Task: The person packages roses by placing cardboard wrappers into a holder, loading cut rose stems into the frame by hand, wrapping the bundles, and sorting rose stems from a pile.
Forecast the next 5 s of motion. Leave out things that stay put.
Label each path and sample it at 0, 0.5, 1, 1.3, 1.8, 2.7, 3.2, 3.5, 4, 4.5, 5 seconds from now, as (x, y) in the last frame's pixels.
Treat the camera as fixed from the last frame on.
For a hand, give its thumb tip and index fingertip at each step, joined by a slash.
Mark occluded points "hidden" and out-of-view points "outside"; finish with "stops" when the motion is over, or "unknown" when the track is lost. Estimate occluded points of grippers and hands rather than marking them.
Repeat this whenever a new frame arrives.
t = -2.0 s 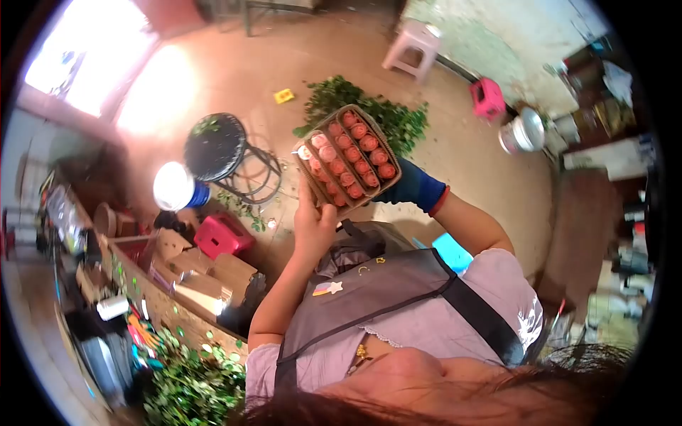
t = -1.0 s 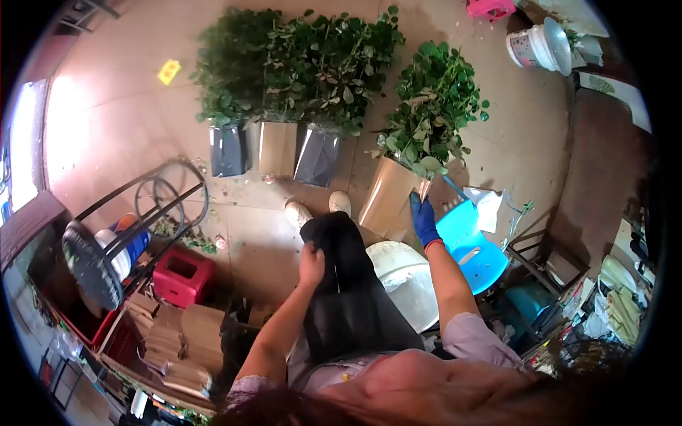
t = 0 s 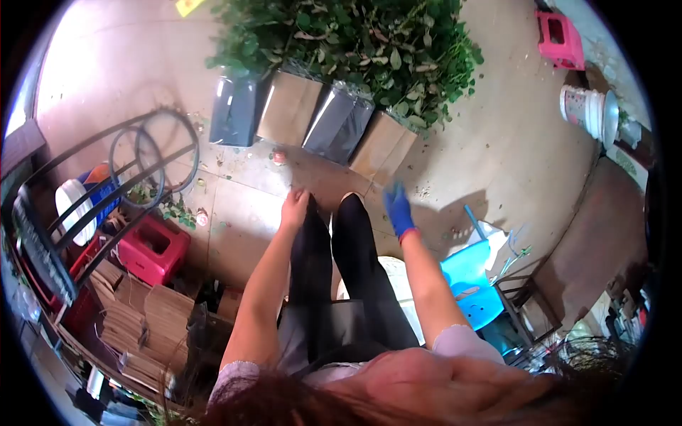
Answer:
left hand: (306, 191)/(303, 193) (304, 356)/(308, 351) (269, 424)/(264, 410) outside outside outside outside outside outside outside outside
right hand: (384, 190)/(395, 181) (421, 316)/(427, 304) (265, 358)/(270, 340) outside outside outside outside outside outside outside outside

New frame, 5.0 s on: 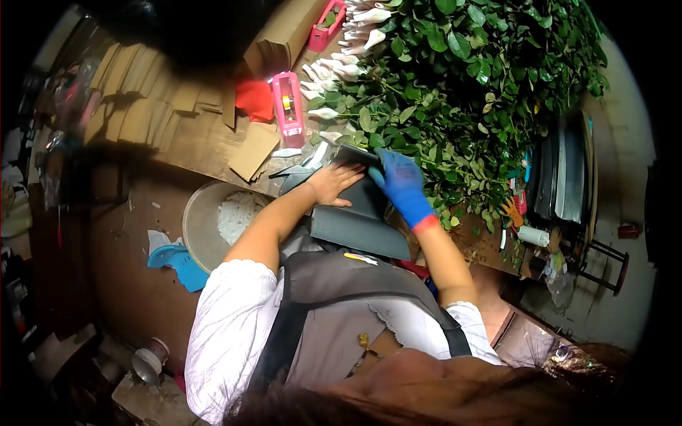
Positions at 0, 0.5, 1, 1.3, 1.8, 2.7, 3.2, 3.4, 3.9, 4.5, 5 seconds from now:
black corrugated wrapper sheet: (358, 200) (370, 184) (371, 177) (372, 183) stops
small brown cardboard insert: (254, 150) (254, 150) (248, 160) (255, 162) (347, 187) (354, 187) stops
long-stemmed rose: hidden hidden hidden hidden hidden (426, 165) (427, 208) (408, 223) (410, 226) (404, 227) (398, 226)
left hand: (349, 205)/(361, 172) (345, 205)/(361, 172) (349, 188)/(363, 174) (351, 192)/(363, 175) (328, 199)/(338, 176) (341, 197)/(347, 189) (341, 183)/(350, 175) (351, 181)/(355, 179) (346, 203)/(349, 190) (345, 209)/(347, 193) (343, 210)/(350, 200)
right hand: (372, 167)/(378, 150) (340, 225)/(340, 205) (257, 157)/(250, 150) (269, 161)/(262, 156) (355, 192)/(360, 200) (430, 165)/(431, 156) (456, 216)/(456, 208) (432, 230)/(432, 225) (416, 232)/(417, 229) (413, 234)/(417, 230) (426, 177)/(423, 171)

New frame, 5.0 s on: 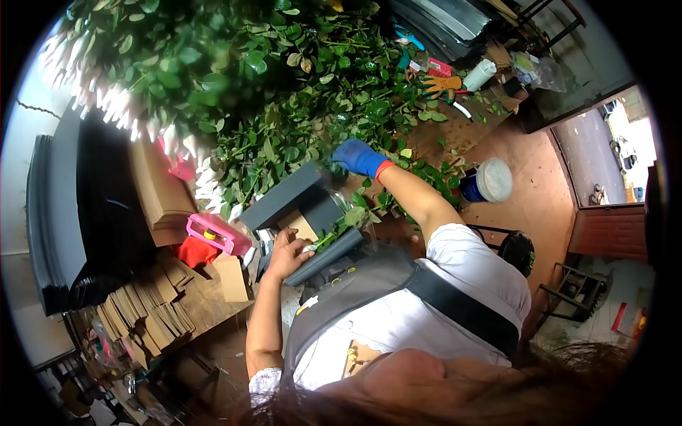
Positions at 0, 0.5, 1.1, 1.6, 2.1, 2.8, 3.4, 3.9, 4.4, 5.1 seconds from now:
long-stemmed rose: (335, 163) (304, 166) (355, 201) (361, 206) (363, 201) hidden hidden hidden hidden hidden
long-stemmed rose: hidden hidden hidden hidden hidden (279, 144) (362, 184) (346, 186) (346, 186) hidden
long-stemmed rose: hidden hidden hidden hidden hidden hidden hidden hidden (270, 156) (355, 180)
left hand: (311, 255)/(308, 244) (310, 252)/(308, 243) (310, 256)/(296, 227) (310, 253)/(302, 235) (311, 253)/(302, 234) (302, 240)/(298, 238) (304, 243)/(286, 221) (304, 240)/(293, 225) (298, 232)/(293, 226) (299, 233)/(284, 220)
right hand: (339, 161)/(332, 160) (315, 161)/(308, 159) (363, 193)/(360, 194) (381, 199)/(362, 181) (383, 202)/(367, 192) (301, 135)/(293, 133) (386, 178)/(376, 174) (295, 118)/(291, 112) (299, 142)/(280, 139) (372, 177)/(367, 174)

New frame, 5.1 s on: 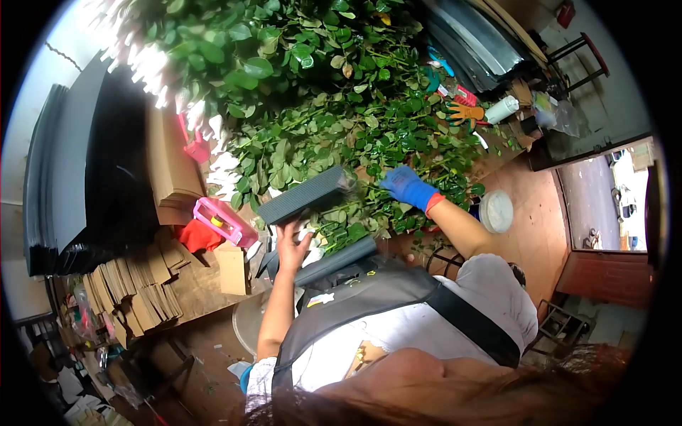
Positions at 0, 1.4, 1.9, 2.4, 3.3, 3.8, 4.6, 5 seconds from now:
white mesh bud sleeve: hidden (278, 255) (300, 230) (263, 231) stops
white mesh bud sleeve: hidden hidden (311, 257) (311, 257) (311, 257) (311, 257) (311, 255) (292, 254)
left hand: (311, 234)/(298, 220) (309, 235)/(294, 221) (309, 235)/(304, 225) (271, 233)/(277, 233) (278, 236)/(275, 242) (271, 249)/(272, 256) (311, 261)/(301, 265) (278, 254)/(285, 256)
right hand: (390, 191)/(385, 187) (420, 162)/(405, 155) (321, 225)/(323, 213) (317, 214)/(321, 207) (318, 229)/(322, 215) (321, 233)/(322, 213) (322, 250)/(322, 240) (329, 247)/(333, 239)

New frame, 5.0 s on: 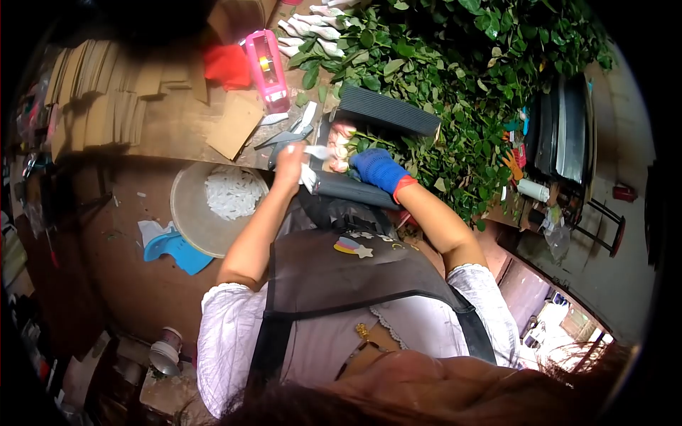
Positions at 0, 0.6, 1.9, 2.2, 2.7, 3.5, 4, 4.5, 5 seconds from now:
pink rose head: hidden hidden (348, 149) (344, 148) (359, 151) (490, 125) stops
left hand: (302, 142)/(307, 148) (324, 161)/(310, 139) (340, 159)/(339, 139) (340, 159)/(340, 141) (339, 159)/(338, 144) (341, 159)/(328, 125) (338, 161)/(335, 132) (341, 148)/(336, 135) (338, 148)/(329, 121)
right hand: (352, 171)/(358, 166) (345, 170)/(351, 166) (354, 158)/(354, 148) (348, 161)/(350, 153) (356, 160)/(356, 153) (351, 148)/(358, 142) (355, 149)/(356, 148) (354, 139)/(359, 136) (353, 136)/(351, 133)

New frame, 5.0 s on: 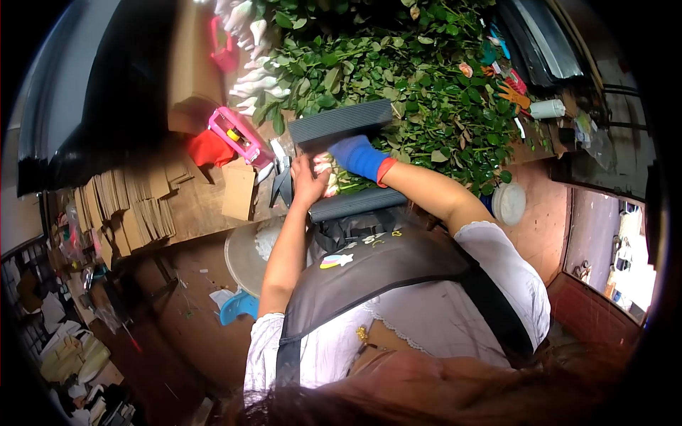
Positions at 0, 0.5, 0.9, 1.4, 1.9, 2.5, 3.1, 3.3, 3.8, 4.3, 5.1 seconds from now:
long-stemmed rose: hidden hidden hidden (398, 50) (439, 51) (526, 153) (524, 177) (523, 181) (412, 152) (401, 155) (389, 153)
white mesh bud sleeve: hidden hidden hidden outside (359, 10) (481, 279) (462, 329) (452, 334) (403, 337) stops
right hand: (337, 154)/(335, 151) (388, 152)/(387, 151) (405, 86)/(404, 77) (432, 78)/(430, 62) (454, 72)/(455, 57) (553, 124)/(561, 113) (542, 143)/(549, 133) (533, 144)/(538, 134) (438, 143)/(434, 133) (344, 169)/(345, 160) (311, 148)/(319, 134)

